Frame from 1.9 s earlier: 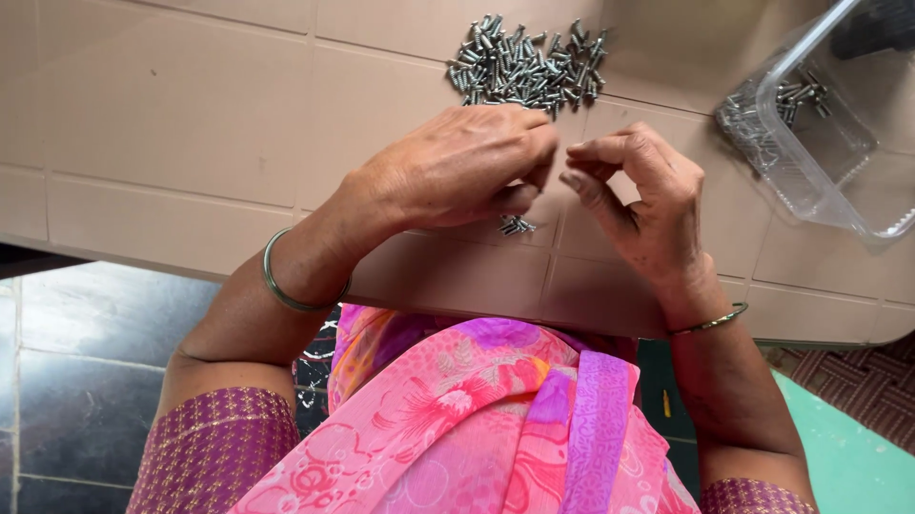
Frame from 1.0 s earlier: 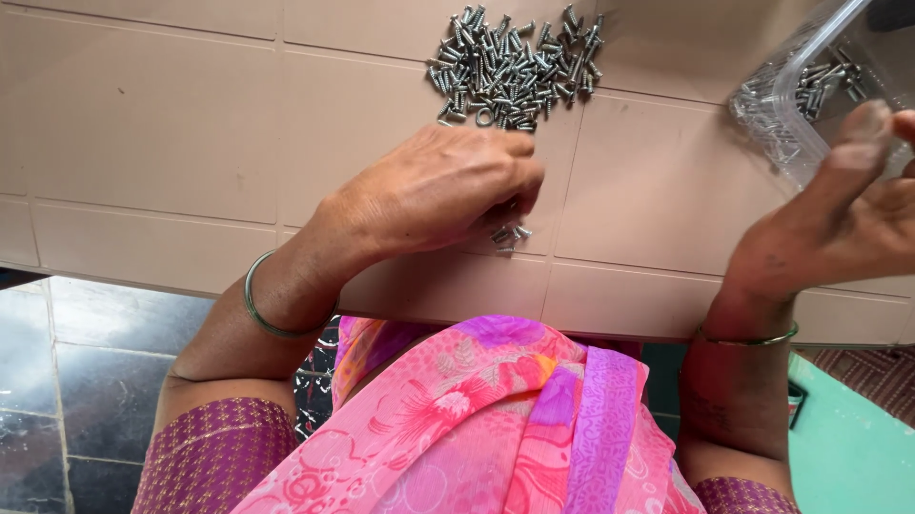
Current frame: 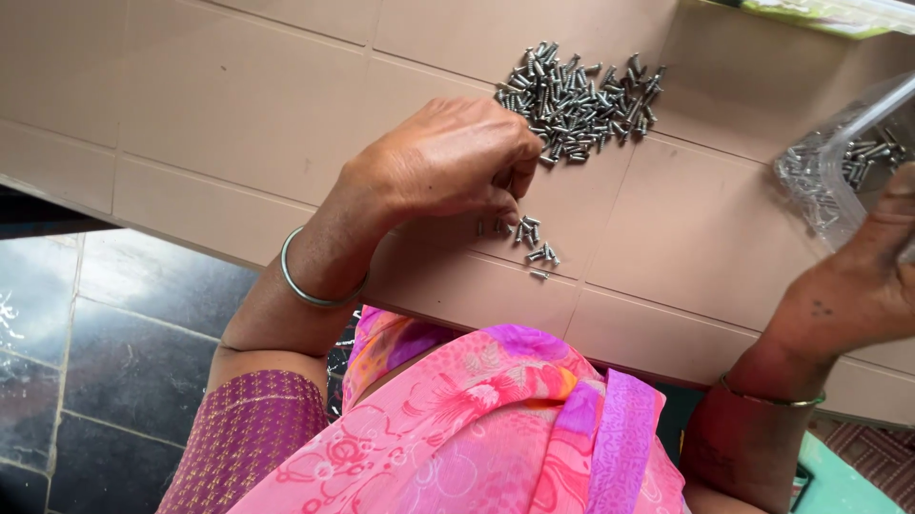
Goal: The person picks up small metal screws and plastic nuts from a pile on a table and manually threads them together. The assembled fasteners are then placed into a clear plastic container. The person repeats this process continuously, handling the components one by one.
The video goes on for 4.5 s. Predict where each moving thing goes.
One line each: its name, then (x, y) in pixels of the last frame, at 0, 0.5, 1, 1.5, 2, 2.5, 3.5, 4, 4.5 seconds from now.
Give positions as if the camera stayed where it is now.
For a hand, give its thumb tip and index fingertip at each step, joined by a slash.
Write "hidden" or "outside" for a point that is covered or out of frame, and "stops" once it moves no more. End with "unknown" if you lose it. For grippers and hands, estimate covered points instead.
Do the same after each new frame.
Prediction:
small metal screw: hidden hidden hidden hidden hidden hidden (540, 125) (588, 195) (638, 189)
left hand: (507, 211)/(505, 188) (513, 226)/(498, 211) (530, 235)/(521, 220) (566, 197)/(570, 174) (606, 197)/(605, 172) (518, 130)/(499, 112) (538, 135)/(531, 120) (569, 199)/(572, 180) (580, 211)/(581, 182)
right hand: (898, 196)/(886, 202) (718, 187)/(740, 182) (680, 188)/(703, 182) (618, 220)/(642, 201) (618, 218)/(641, 192) (909, 176)/(879, 181) (618, 186)/(634, 180) (576, 214)/(603, 196) (646, 193)/(663, 190)

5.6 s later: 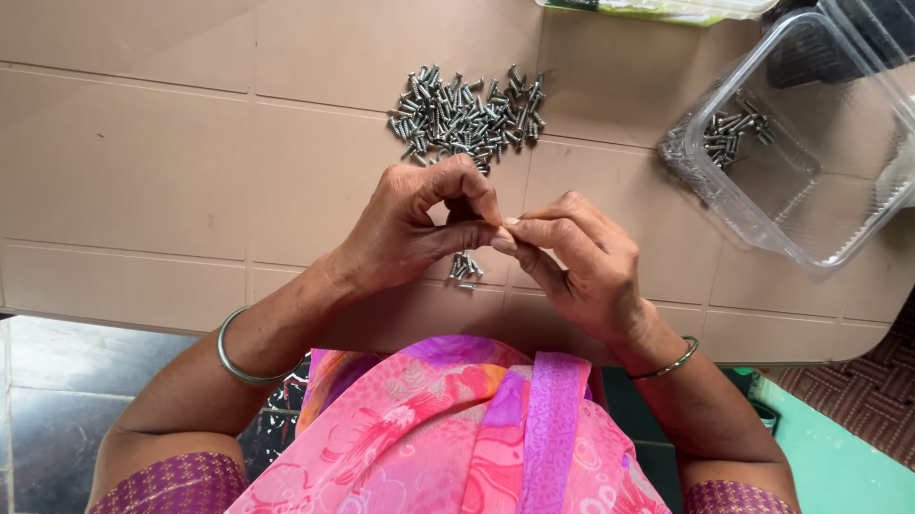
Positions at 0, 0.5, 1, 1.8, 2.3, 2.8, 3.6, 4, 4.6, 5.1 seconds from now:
small metal screw: (505, 224) (764, 136) hidden hidden hidden hidden hidden hidden hidden hidden
small metal screw: hidden hidden hidden hidden hidden hidden (482, 170) (492, 191) (569, 180) hidden
left hand: (501, 232)/(484, 214) (467, 196)/(460, 183) (480, 186)/(464, 169) (476, 211)/(457, 195) (461, 197)/(450, 182) (473, 187)/(451, 171) (478, 164)/(463, 154) (489, 193)/(472, 178) (481, 206)/(466, 186) (444, 252)/(437, 244)
right hand: (505, 241)/(517, 227) (748, 152)/(770, 133) (565, 175)/(587, 160) (725, 145)/(750, 141) (513, 205)/(498, 176) (557, 156)/(559, 152) (671, 128)/(671, 131) (545, 173)/(569, 138) (582, 178)/(592, 185) (588, 190)/(619, 176)

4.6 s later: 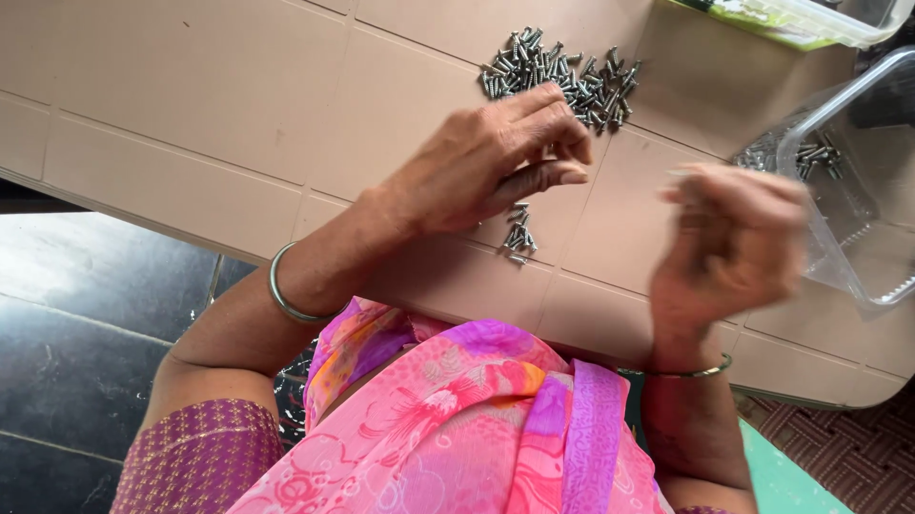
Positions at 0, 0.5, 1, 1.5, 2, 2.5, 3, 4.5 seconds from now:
small metal screw: hidden (529, 214) (578, 203) hidden hidden hidden hidden hidden
left hand: (582, 182)/(568, 159) (519, 223)/(514, 213) (577, 219)/(561, 195) (497, 209)/(474, 182) (519, 181)/(494, 152) (540, 206)/(519, 182) (561, 209)/(548, 198) (487, 188)/(473, 173)
right hand: (694, 175)/(701, 185) (701, 188)/(733, 181) (564, 216)/(592, 200) (892, 221)/(862, 227) (580, 211)/(596, 190) (564, 218)/(587, 190) (616, 209)/(630, 203) (636, 188)/(649, 186)

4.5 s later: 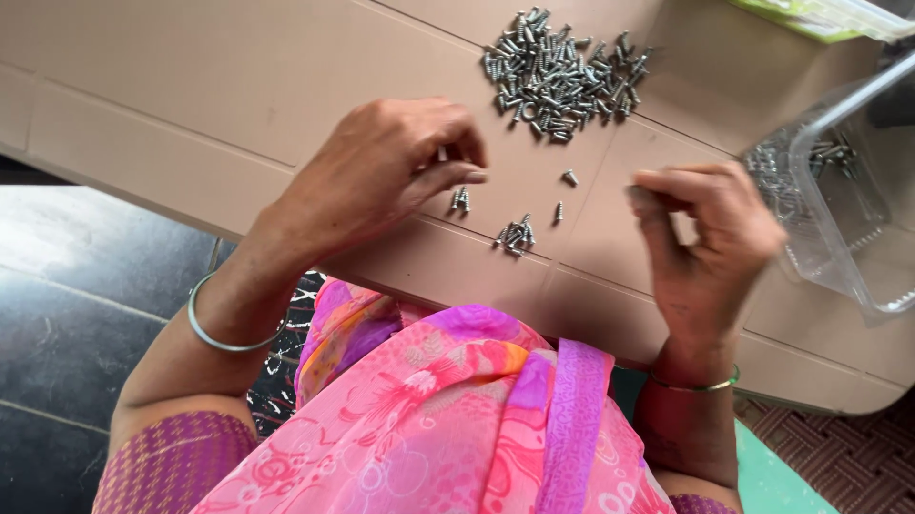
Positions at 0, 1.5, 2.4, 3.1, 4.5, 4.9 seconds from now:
small metal screw: (569, 178) (569, 178) (569, 178) (569, 178) (718, 218) (712, 220)
left hand: (483, 176)/(469, 161) (556, 173)/(554, 163) (504, 211)/(505, 192) (506, 210)/(493, 186) (527, 179)/(507, 166) (529, 183)/(507, 172)
right hand: (638, 178)/(651, 177) (548, 207)/(574, 174) (751, 147)/(778, 140) (567, 198)/(571, 186) (710, 230)/(714, 200) (711, 242)/(717, 214)

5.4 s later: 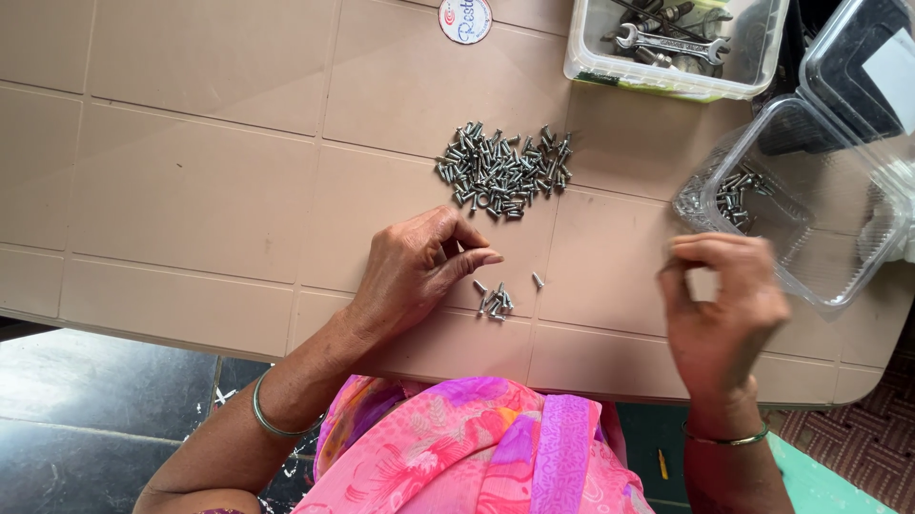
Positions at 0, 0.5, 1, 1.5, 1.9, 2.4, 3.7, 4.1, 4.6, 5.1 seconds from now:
small metal screw: hidden (494, 245) (512, 267) (766, 179) hidden hidden hidden hidden hidden hidden
small metal screw: hidden hidden hidden hidden hidden hidden hidden (516, 266) (536, 254) hidden
left hand: (494, 258)/(473, 248) (490, 254)/(484, 239) (496, 267)/(497, 256) (517, 294)/(530, 268) (509, 300)/(511, 285) (510, 271)/(498, 258) (505, 311)/(485, 283) (510, 268)/(490, 248) (517, 297)/(490, 268) (490, 292)/(477, 274)
right hand: (676, 254)/(683, 252) (649, 205)/(661, 208) (519, 278)/(525, 266) (760, 194)/(778, 200) (747, 210)/(755, 204) (532, 275)/(540, 250) (695, 207)/(712, 189) (520, 265)/(536, 244) (546, 258)/(563, 250) (748, 212)/(763, 189)

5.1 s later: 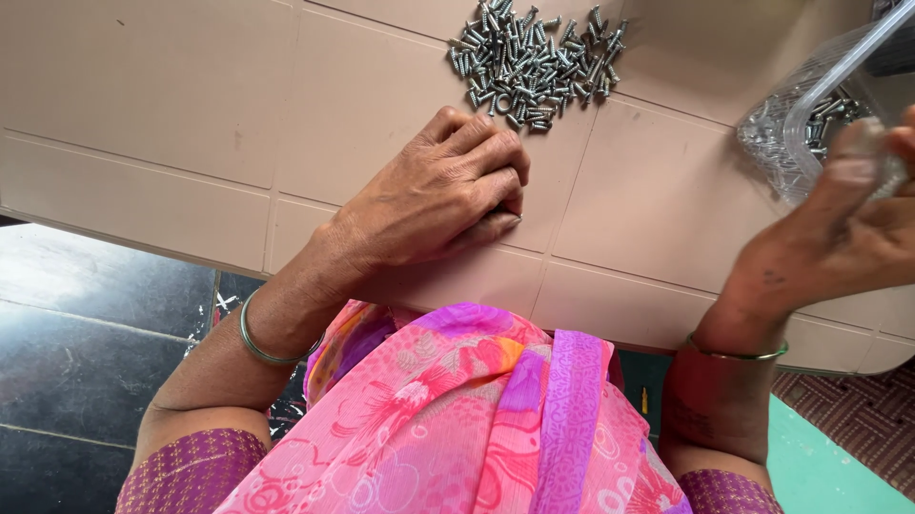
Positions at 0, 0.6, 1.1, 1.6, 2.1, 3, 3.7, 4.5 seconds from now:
small metal screw: hidden (542, 198) (900, 120) hidden hidden hidden hidden hidden
left hand: (516, 227)/(503, 205) (536, 205)/(523, 180) (503, 215)/(479, 181) (497, 209)/(485, 191) (504, 220)/(500, 190) (513, 200)/(502, 184) (519, 190)/(515, 172) (506, 201)/(489, 173)
right hand: (853, 152)/(875, 125) (547, 213)/(557, 196) (894, 158)/(886, 130) (765, 124)/(788, 130) (527, 214)/(530, 198) (581, 181)/(609, 156) (622, 175)/(655, 168) (591, 179)/(625, 152)

